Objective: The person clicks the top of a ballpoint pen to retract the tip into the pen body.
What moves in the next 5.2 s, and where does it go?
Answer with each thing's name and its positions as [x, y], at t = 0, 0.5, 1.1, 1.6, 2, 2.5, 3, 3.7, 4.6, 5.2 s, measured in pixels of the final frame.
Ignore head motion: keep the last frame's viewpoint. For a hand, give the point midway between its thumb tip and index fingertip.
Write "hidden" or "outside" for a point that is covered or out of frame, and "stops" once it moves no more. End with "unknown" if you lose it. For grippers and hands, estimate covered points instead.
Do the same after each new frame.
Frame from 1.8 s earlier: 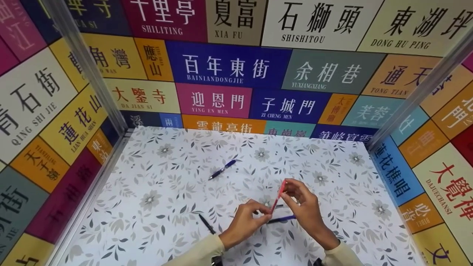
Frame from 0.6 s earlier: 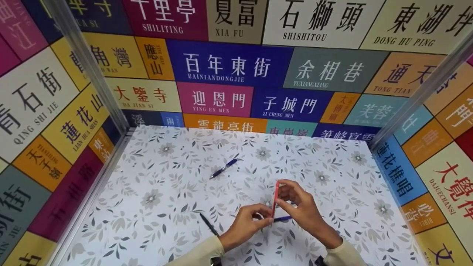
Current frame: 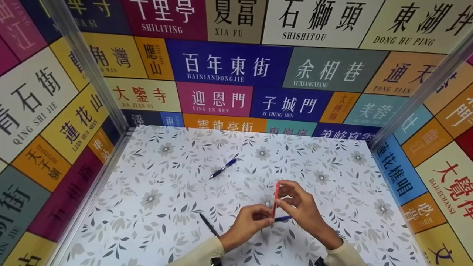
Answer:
red ballpoint pen: [275, 202] [275, 204] [274, 205] [274, 205] [275, 200] [272, 197] [269, 194] [264, 193] stops
left hand: [280, 214] [279, 216] [279, 217] [278, 216] [275, 211] [269, 204] [262, 199] [257, 194] stops

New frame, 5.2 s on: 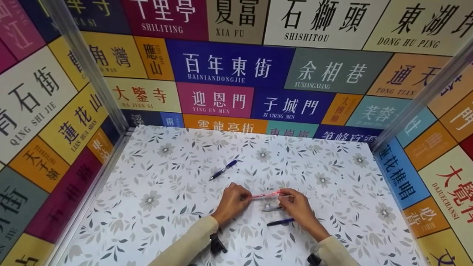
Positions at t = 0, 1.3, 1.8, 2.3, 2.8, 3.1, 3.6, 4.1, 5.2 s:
blue and silver click pen: [223, 170] [223, 170] [223, 170] [225, 169] [224, 170] [224, 170] [223, 171] [223, 170] [232, 175]
left hand: [256, 195] [251, 183] [241, 173] [233, 170] [227, 171] [226, 172] [224, 171] [223, 171] [232, 175]
right hand: [283, 190] [286, 189] [286, 187] [280, 184] [275, 183] [271, 180] [269, 176] [271, 174] [264, 169]

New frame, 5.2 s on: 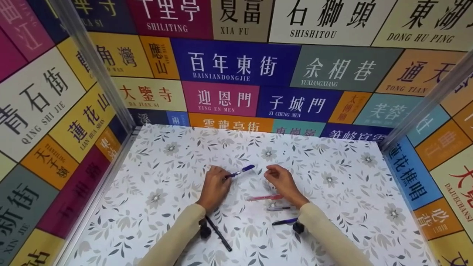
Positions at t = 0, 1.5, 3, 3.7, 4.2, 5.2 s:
blue and silver click pen: [237, 174] [258, 183] [270, 196] [277, 202] [279, 204] [278, 207]
left hand: [237, 174] [255, 183] [273, 199] [281, 209] [283, 212] [283, 216]
right hand: [270, 168] [276, 171] [281, 175] [284, 182] stops

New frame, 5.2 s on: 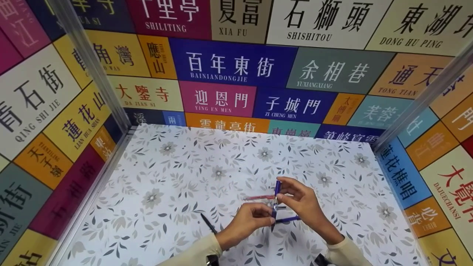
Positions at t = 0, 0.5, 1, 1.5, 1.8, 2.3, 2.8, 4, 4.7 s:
blue and silver click pen: [275, 205] [276, 208] [276, 208] [276, 206] [274, 204] [270, 205] [265, 204] [257, 197] [253, 192]
left hand: [279, 215] [280, 218] [281, 219] [279, 216] [275, 213] [271, 211] [264, 206] [254, 196] [251, 190]

